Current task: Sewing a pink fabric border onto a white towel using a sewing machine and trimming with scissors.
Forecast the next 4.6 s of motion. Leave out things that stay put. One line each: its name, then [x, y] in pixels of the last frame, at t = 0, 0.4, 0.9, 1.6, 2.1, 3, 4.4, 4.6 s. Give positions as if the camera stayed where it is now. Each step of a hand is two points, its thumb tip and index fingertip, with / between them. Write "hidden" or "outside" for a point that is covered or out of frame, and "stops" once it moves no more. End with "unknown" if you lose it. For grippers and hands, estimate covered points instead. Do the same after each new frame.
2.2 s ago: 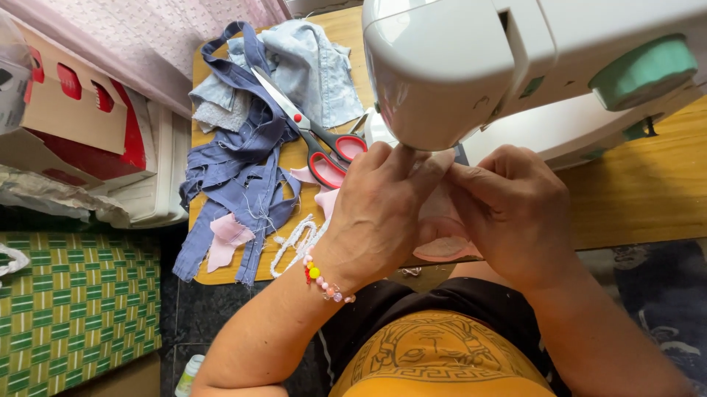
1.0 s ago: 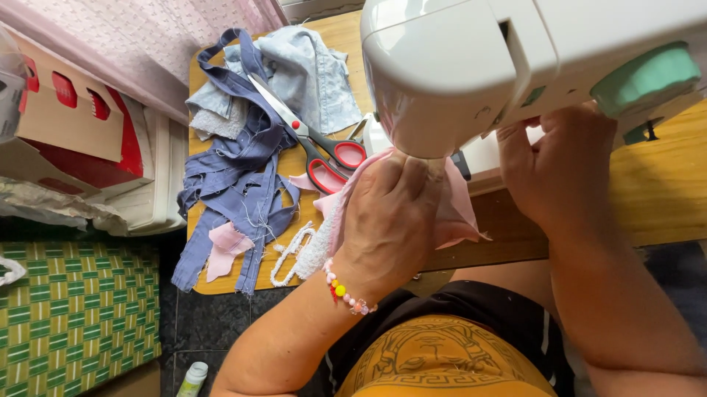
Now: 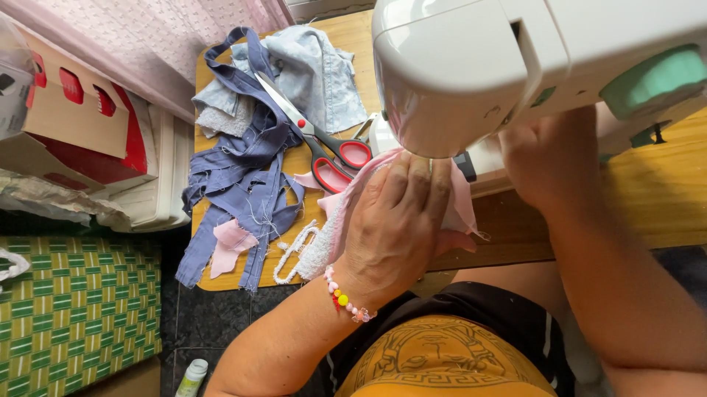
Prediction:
white towel with pink border: [451, 207] [438, 214] [404, 211] [395, 210] [396, 209] [426, 224] stops
left hand: [487, 241]/[442, 156] [436, 219]/[437, 174] [434, 219]/[456, 188] [440, 218]/[457, 197] [434, 211]/[449, 188] [430, 213]/[450, 170] [430, 249]/[445, 169] [435, 251]/[444, 168]
right hand: [498, 115]/[517, 156] [485, 185]/[482, 182] [462, 197]/[470, 193] [469, 195]/[466, 195] [465, 206]/[460, 202] [457, 222]/[450, 185] [511, 135]/[507, 134] [501, 156]/[469, 161]

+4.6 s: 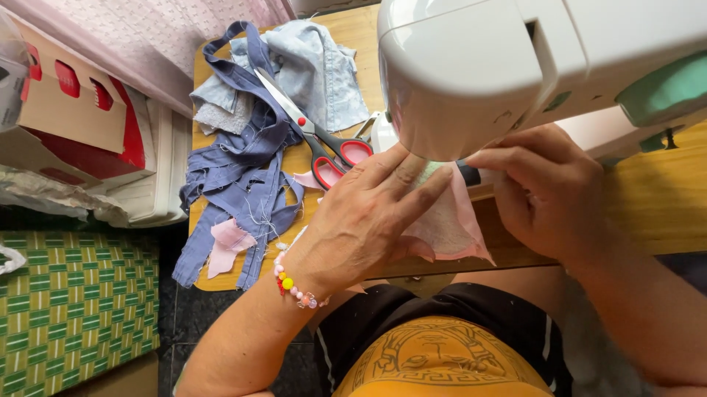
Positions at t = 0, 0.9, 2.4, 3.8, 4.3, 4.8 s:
white towel with pink border: [429, 223] [428, 216] [428, 206] [392, 199] stops
left hand: [436, 254]/[448, 170] [440, 267]/[433, 168] [450, 258]/[438, 144] [469, 251]/[465, 197] [463, 273]/[465, 202] [445, 243]/[450, 206]
right hand: [506, 157]/[473, 163] [474, 179]/[454, 174] [470, 172]/[455, 166] [483, 200]/[485, 204] [473, 211]/[468, 205] [462, 217]/[464, 220]

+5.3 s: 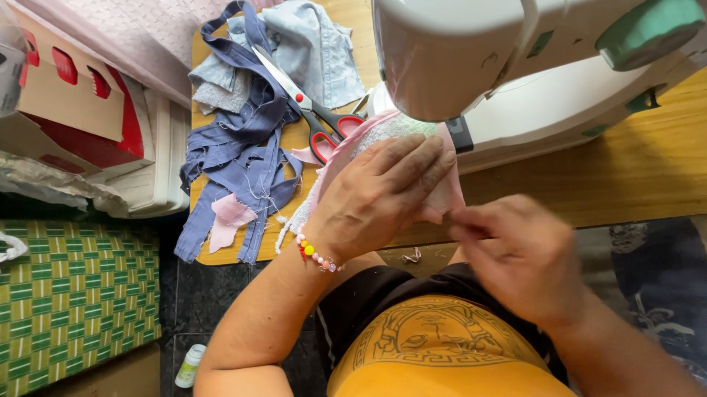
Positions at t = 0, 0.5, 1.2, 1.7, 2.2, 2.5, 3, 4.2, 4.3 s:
white towel with pink border: [387, 165] [402, 175] [402, 175] [403, 170] [402, 163] [398, 161] [394, 163] [385, 147] [387, 145]
left hand: [446, 199]/[453, 152] [430, 218]/[440, 148] [414, 165]/[416, 125] [416, 172]/[413, 120] [410, 175]/[416, 99] [405, 182]/[415, 92] [405, 190]/[404, 94] [456, 182]/[454, 179] [457, 182]/[457, 180]
right hand: [461, 215]/[463, 211] [464, 152]/[443, 147] [465, 161]/[436, 154] [473, 160]/[440, 151] [466, 157]/[438, 144] [453, 156]/[439, 144] [451, 159]/[440, 142] [467, 162]/[464, 161] [473, 161]/[470, 159]

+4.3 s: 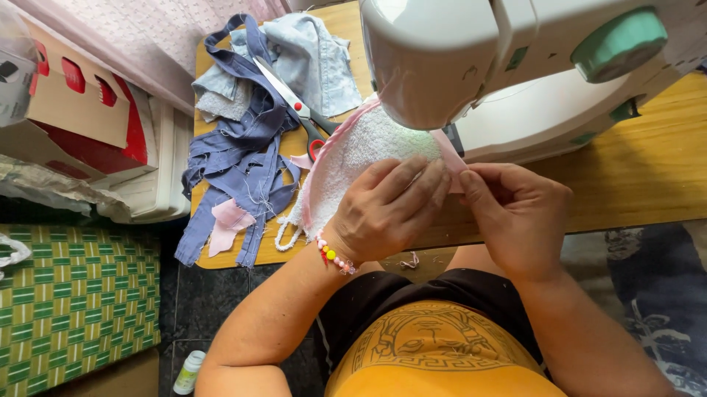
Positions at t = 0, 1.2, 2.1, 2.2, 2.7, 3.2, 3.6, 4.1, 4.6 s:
white towel with pink border: [378, 154] [369, 157] [364, 148] [364, 147] [363, 145] [362, 145] [361, 144] [371, 154] [365, 151]
left hand: [444, 190]/[445, 188] [437, 199]/[438, 198] [452, 175]/[455, 174] [453, 174]/[457, 175] [463, 178]/[444, 178] [454, 179]/[454, 172] [463, 177]/[447, 174] [438, 200]/[442, 175] [433, 182]/[442, 176]
right hand: [461, 170]/[459, 168] [448, 195]/[454, 201] [484, 187]/[482, 188] [483, 187]/[488, 184] [450, 187]/[469, 166] [463, 181]/[474, 177] [467, 177]/[472, 179] [460, 181]/[465, 182] [448, 183]/[459, 194]

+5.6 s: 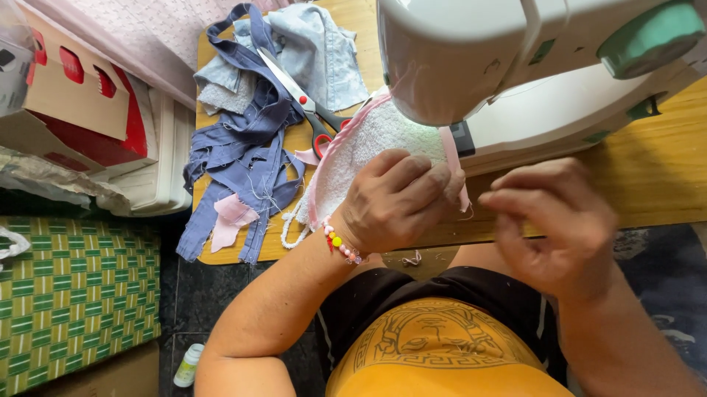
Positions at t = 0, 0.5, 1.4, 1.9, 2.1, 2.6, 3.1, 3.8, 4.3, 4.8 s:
white towel with pink border: [378, 148] [384, 149] [404, 160] [398, 157] [399, 155] [389, 164] [389, 161] [387, 161] [383, 158] [381, 155]
left hand: [457, 185]/[458, 184] [459, 190]/[456, 187] [415, 208]/[420, 125] [412, 194]/[422, 117] [411, 187]/[418, 117] [389, 92]/[393, 94] [405, 70]/[379, 86] [401, 84]/[382, 84] [398, 81]/[380, 79] [404, 72]/[378, 72]
right hand: [498, 193]/[484, 194] [462, 178]/[441, 162] [457, 192]/[448, 179] [458, 180]/[448, 170] [457, 174]/[446, 164] [445, 181]/[443, 165] [448, 181]/[443, 166] [460, 169]/[439, 157] [459, 158]/[444, 153] [442, 170]/[445, 147]

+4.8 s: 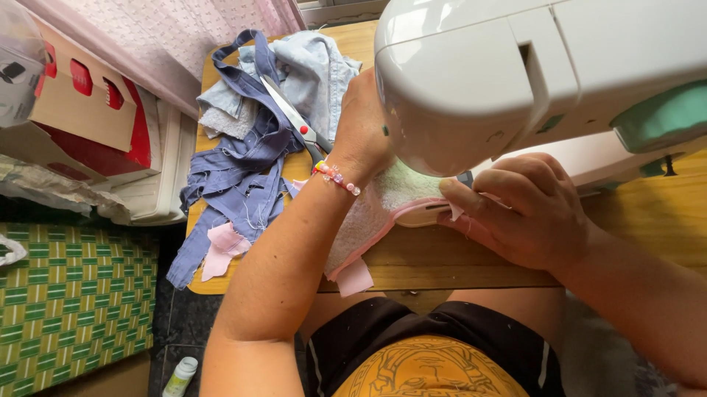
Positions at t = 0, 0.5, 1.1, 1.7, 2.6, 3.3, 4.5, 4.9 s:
white towel with pink border: [382, 192] [377, 188] [375, 185] [371, 206] [359, 178] stops
left hand: [409, 108]/[382, 107] [407, 108]/[378, 97] [403, 94]/[393, 69] [393, 111]/[411, 80] [414, 189]/[429, 177] [422, 197]/[428, 172] [430, 227]/[428, 145] [426, 223]/[428, 146]

